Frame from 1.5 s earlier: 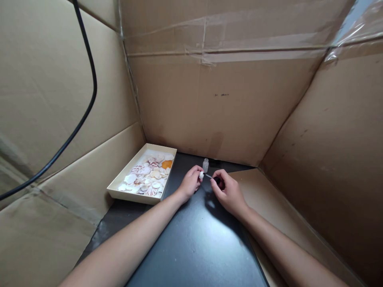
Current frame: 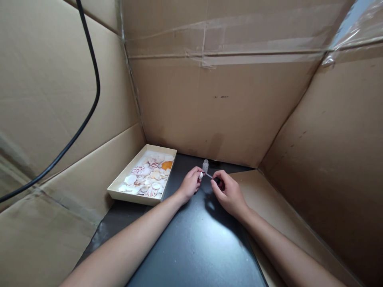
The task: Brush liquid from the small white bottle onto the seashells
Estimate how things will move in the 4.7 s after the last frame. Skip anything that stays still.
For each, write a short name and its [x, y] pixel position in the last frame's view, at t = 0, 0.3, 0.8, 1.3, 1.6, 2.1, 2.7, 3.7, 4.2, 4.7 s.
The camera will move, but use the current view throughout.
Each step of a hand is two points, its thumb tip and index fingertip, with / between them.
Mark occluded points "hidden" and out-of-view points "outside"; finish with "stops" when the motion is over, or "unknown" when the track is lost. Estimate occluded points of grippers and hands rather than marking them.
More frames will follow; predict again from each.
right hand: [212, 182]/[213, 181] [212, 182]/[212, 181] [210, 182]/[211, 180] [205, 179]/[206, 178] [206, 180]/[208, 180] [206, 181]/[208, 180] [207, 181]/[208, 179] [208, 182]/[209, 182] stops

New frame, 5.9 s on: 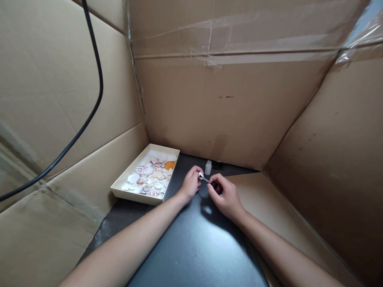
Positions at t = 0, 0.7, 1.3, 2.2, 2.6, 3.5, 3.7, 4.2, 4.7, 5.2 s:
small brush with black cap handle: [211, 183] [213, 180] [211, 181] [211, 181] [211, 183] [211, 181] [214, 181] [213, 181] [215, 177] [217, 151]
right hand: [210, 185]/[211, 185] [212, 182]/[212, 182] [211, 184]/[210, 183] [211, 184]/[210, 184] [210, 185]/[209, 185] [210, 184]/[209, 183] [210, 183]/[210, 184] [211, 183]/[210, 183] [213, 178]/[210, 173] [215, 150]/[220, 149]

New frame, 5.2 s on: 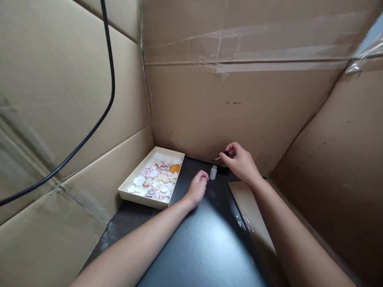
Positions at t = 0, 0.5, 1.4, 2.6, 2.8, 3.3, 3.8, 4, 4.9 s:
small brush with black cap handle: [223, 155] [221, 158] [218, 163] stops
left hand: [207, 181]/[207, 180] [208, 181]/[208, 181] [208, 179]/[213, 173] [212, 183]/[209, 181] stops
right hand: [222, 154]/[226, 153] [219, 157]/[223, 155] [216, 164]/[216, 161] [213, 167]/[212, 165] [213, 165]/[214, 165] [212, 163]/[216, 166] [215, 165]/[210, 163] [213, 165]/[210, 163] [212, 166]/[215, 166]

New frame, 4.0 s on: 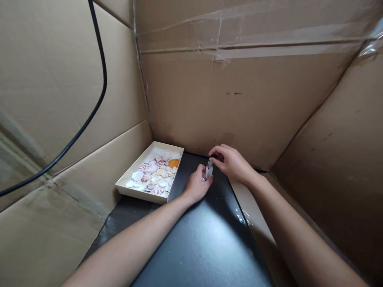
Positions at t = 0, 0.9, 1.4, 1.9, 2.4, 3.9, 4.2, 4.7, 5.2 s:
small brush with black cap handle: [212, 156] [214, 159] [223, 157] [228, 155] [230, 149] [224, 179] [224, 181] [219, 181] [223, 178]
left hand: [212, 176]/[207, 175] [211, 176]/[207, 174] [213, 177]/[210, 176] [211, 179]/[211, 176] [211, 174]/[209, 172] [207, 182]/[209, 177] stops
right hand: [212, 159]/[209, 157] [211, 160]/[214, 161] [223, 155]/[223, 155] [228, 153]/[228, 154] [230, 147]/[231, 148] [222, 179]/[222, 177] [221, 181]/[221, 178] [220, 182]/[218, 179] [221, 180]/[218, 175]

